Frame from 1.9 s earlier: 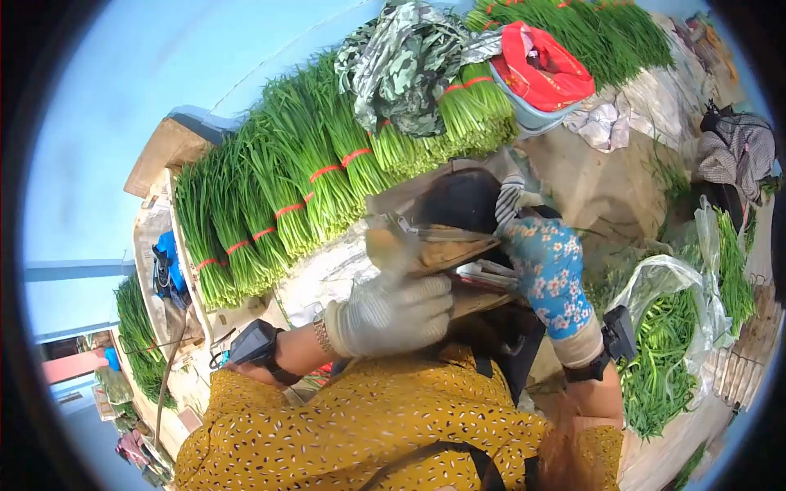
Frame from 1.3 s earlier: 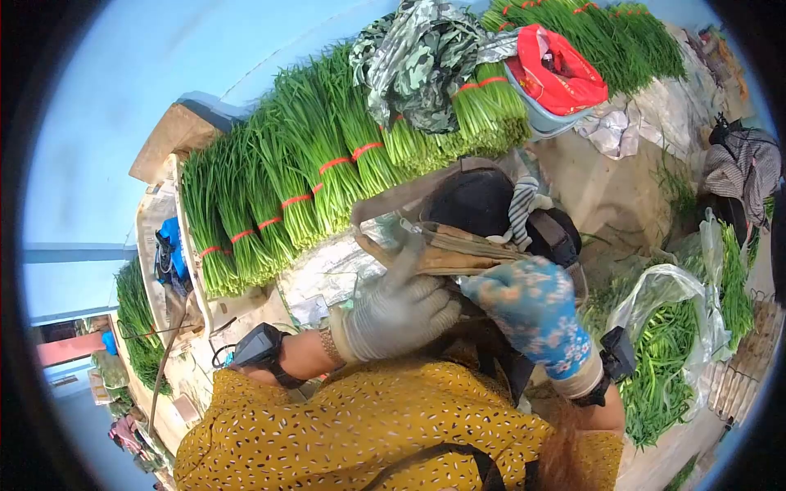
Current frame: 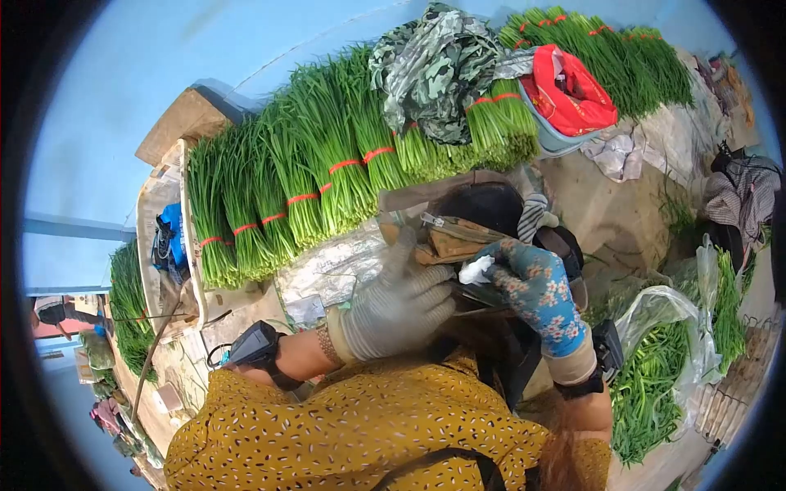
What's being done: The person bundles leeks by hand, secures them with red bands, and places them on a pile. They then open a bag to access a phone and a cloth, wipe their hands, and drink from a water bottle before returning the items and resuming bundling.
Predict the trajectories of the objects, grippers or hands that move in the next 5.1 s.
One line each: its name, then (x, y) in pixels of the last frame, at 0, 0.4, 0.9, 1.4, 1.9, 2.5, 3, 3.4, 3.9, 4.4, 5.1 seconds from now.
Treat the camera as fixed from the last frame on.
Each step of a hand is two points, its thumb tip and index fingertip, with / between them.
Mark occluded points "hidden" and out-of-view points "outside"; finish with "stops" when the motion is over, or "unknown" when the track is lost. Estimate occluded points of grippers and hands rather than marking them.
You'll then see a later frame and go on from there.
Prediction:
brown camouflage shoulder bag: (457, 258) (459, 264) (472, 255) (489, 235) (492, 230) (531, 261) (549, 269) (536, 268) (496, 271) (492, 274) (477, 265)
small crumpled white tissue: (475, 270) (486, 265) (499, 261) (498, 256) (501, 242) (630, 335) (650, 368) stops
phone in brown case: hidden hidden hidden hidden hidden (484, 324) (484, 324) (484, 324) (531, 346) (580, 368) (460, 289)
left hand: (438, 317)/(443, 305) (433, 304)/(441, 301) (449, 301)/(460, 285) (491, 273)/(490, 254) (493, 256)/(491, 241) (483, 262)/(502, 242) (502, 267)/(528, 253) (496, 282)/(519, 272) (458, 319)/(474, 313) (443, 304)/(460, 305) (423, 291)/(430, 264)
right hand: (486, 271)/(485, 257) (499, 271)/(491, 250) (505, 271)/(498, 257) (500, 268)/(496, 254) (503, 255)/(504, 236) (627, 340)/(635, 331) (650, 368)/(653, 365) (663, 378)/(677, 369) (494, 338)/(501, 317) (596, 388)/(616, 369) (515, 304)/(509, 284)

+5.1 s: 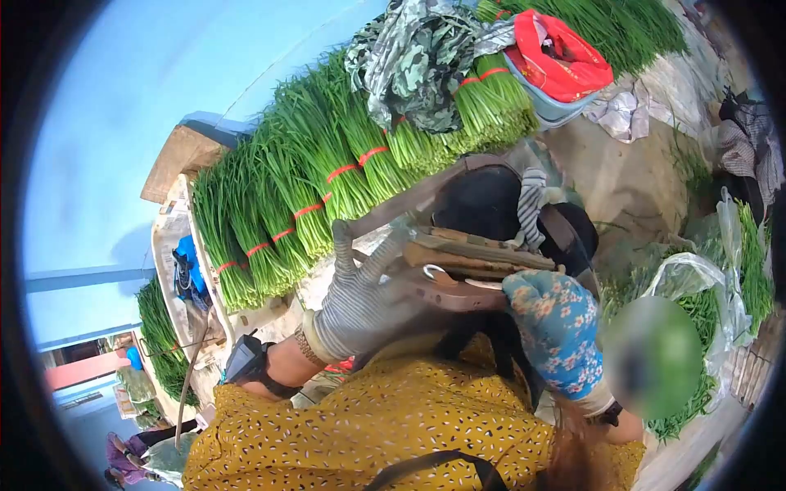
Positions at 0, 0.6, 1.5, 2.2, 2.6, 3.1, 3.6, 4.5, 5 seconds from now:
brown camouflage shoulder bag: (473, 264) (480, 264) (509, 259) (485, 275) (489, 283) (497, 273) (467, 267) (458, 245) (458, 245)
small crumpled white tissue: (676, 346) (676, 346) (676, 346) (676, 346) (676, 346) (676, 346) (673, 347) (593, 276) (552, 255)
left hand: (419, 298)/(422, 270) (405, 291)/(412, 290) (442, 304)/(458, 297) (486, 327)/(526, 297) (570, 326)/(581, 306) (569, 319)/(570, 316) (453, 253)/(485, 253) (627, 277)/(634, 272) (585, 245)/(606, 234)
right hand: (516, 303)/(506, 283) (528, 305)/(522, 289) (485, 297)/(484, 289) (563, 307)/(571, 291) (576, 322)/(585, 310) (575, 325)/(588, 313) (682, 348)/(694, 336) (634, 290)/(637, 272) (582, 253)/(586, 230)

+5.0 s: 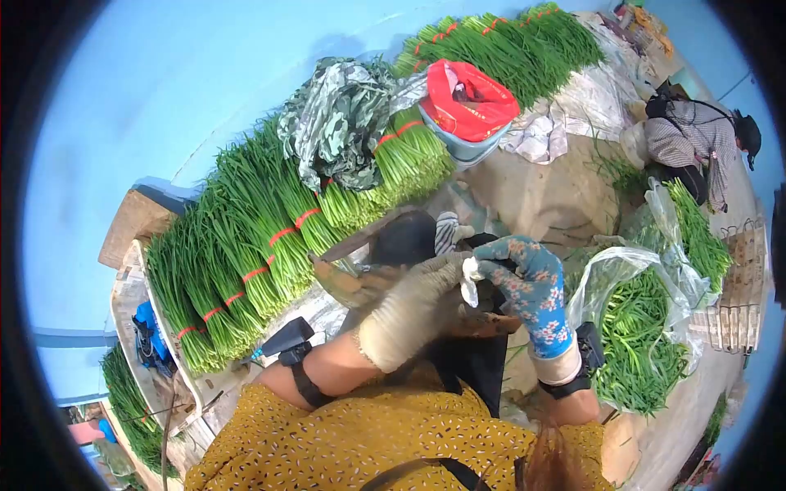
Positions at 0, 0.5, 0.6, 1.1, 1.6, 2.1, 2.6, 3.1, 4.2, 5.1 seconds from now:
brown camouflage shoulder bag: (387, 288) (387, 288) (387, 288) (387, 288) (387, 288) (387, 288) (422, 301) (402, 295) (405, 309) (415, 311)
small crumpled white tissue: (469, 280) (470, 272) (473, 285) (476, 278) (464, 282) (481, 277) (493, 289) (418, 311) (395, 339) hidden
left hand: (473, 263)/(497, 251) (472, 261)/(499, 259) (480, 265)/(506, 262) (475, 284)/(497, 266) (458, 251)/(490, 255) (473, 269)/(502, 269) (367, 276)/(372, 256) (370, 307)/(379, 294) (371, 357)/(376, 349) (366, 346)/(373, 347)
right hand: (482, 271)/(482, 252) (482, 272)/(483, 248) (482, 274)/(480, 251) (495, 266)/(494, 248) (474, 301)/(475, 270) (481, 283)/(477, 258) (486, 289)/(485, 275) (409, 306)/(400, 283) (390, 332)/(390, 325) (404, 351)/(401, 343)

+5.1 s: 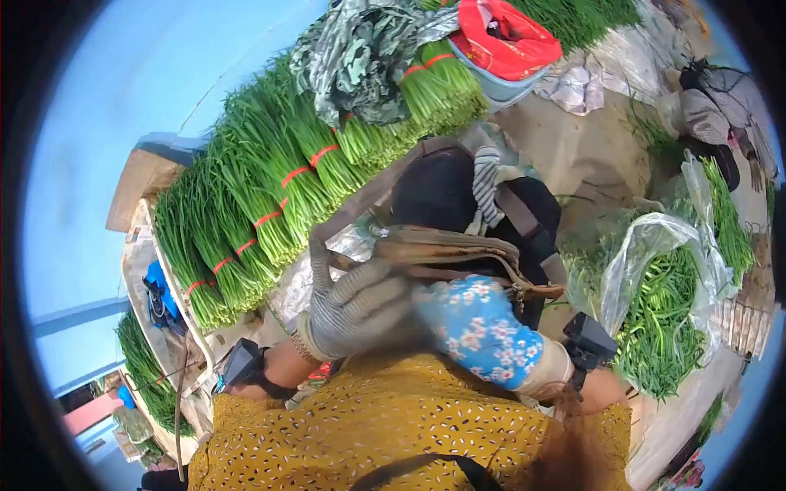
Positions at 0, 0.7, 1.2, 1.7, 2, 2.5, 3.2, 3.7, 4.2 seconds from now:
brown camouflage shoulder bag: (442, 260) (444, 248) (437, 246) (485, 263) (448, 268) (450, 283) (428, 283) (423, 286) (396, 278)
left hand: (390, 303)/(399, 306) (513, 300)/(526, 288) (510, 303)/(524, 291) (454, 257)/(457, 249) (330, 233)/(326, 220) (436, 327)/(470, 310) (414, 331)/(444, 311) (421, 333)/(443, 315) (418, 338)/(443, 321)
right hand: (435, 311)/(431, 301) (544, 296)/(543, 282) (544, 289)/(546, 280) (544, 297)/(546, 288) (527, 327)/(526, 318) (513, 290)/(504, 271) (391, 246)/(387, 222) (386, 244)/(384, 231) (391, 248)/(389, 239)

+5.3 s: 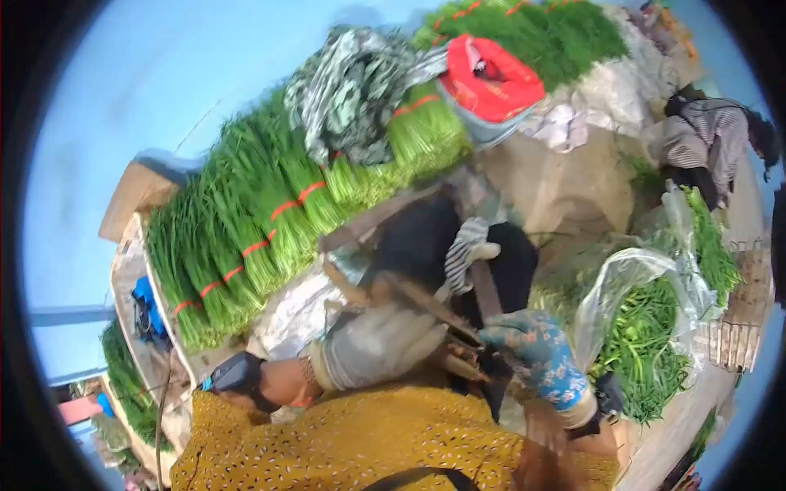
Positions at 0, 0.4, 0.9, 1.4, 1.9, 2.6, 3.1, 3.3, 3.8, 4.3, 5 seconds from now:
brown camouflage shoulder bag: (440, 325) (428, 330) (409, 331) (397, 332) (383, 339) (392, 344) (396, 344) (401, 347) (398, 337) stops
white cloth: hidden hidden hidden hidden hidden (399, 335) (394, 321) (406, 321) (414, 378) (411, 372) (416, 379)
left hand: (409, 349)/(432, 331) (399, 364)/(425, 349) (382, 375)/(406, 356) (366, 376)/(391, 355) (360, 377)/(376, 359) (366, 377)/(381, 364) (370, 380)/(383, 358) (384, 359)/(390, 326) (386, 370)/(386, 360) (385, 353)/(392, 343) (403, 371)/(419, 343)
right hand: (498, 348)/(483, 336) (461, 312)/(460, 296) (460, 300)/(458, 290) (427, 325)/(423, 317) (394, 333)/(392, 327) (438, 335)/(434, 319) (433, 314)/(432, 298) (426, 332)/(420, 317) (444, 398)/(424, 384) (441, 393)/(424, 379) (444, 397)/(429, 384)

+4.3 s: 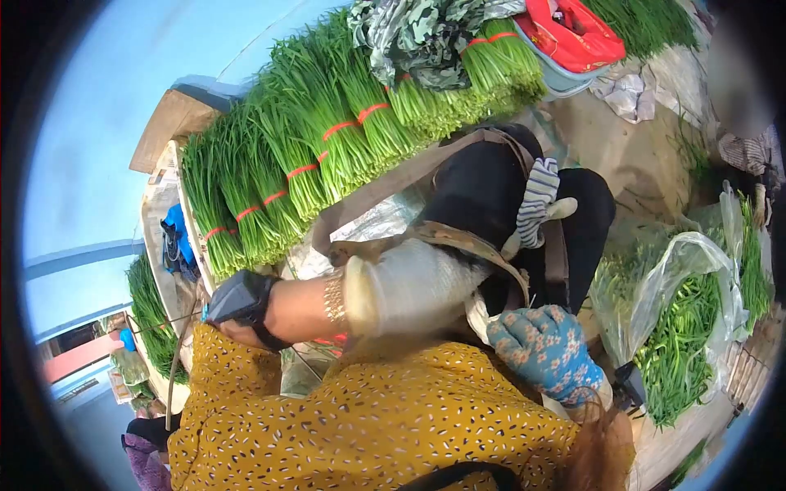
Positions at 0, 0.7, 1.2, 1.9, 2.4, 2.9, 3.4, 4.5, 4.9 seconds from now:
brown camouflage shoulder bag: (467, 270) (470, 273) (472, 276) (508, 270) (525, 281) (469, 273) (474, 272) (494, 282) (471, 271)
left hand: (450, 292)/(459, 282) (465, 317)/(487, 286) (445, 332)/(462, 305) (467, 291)/(492, 273) (492, 284)/(518, 254) (537, 313)/(553, 295) (527, 337)/(541, 331) (471, 335)/(502, 320) (489, 340)/(518, 320)
right hand: (508, 348)/(494, 328) (510, 354)/(499, 336) (509, 337)/(498, 315) (484, 302)/(483, 286) (565, 314)/(569, 295) (551, 325)/(557, 294) (542, 326)/(549, 301) (558, 313)/(543, 299) (540, 304)/(534, 292)

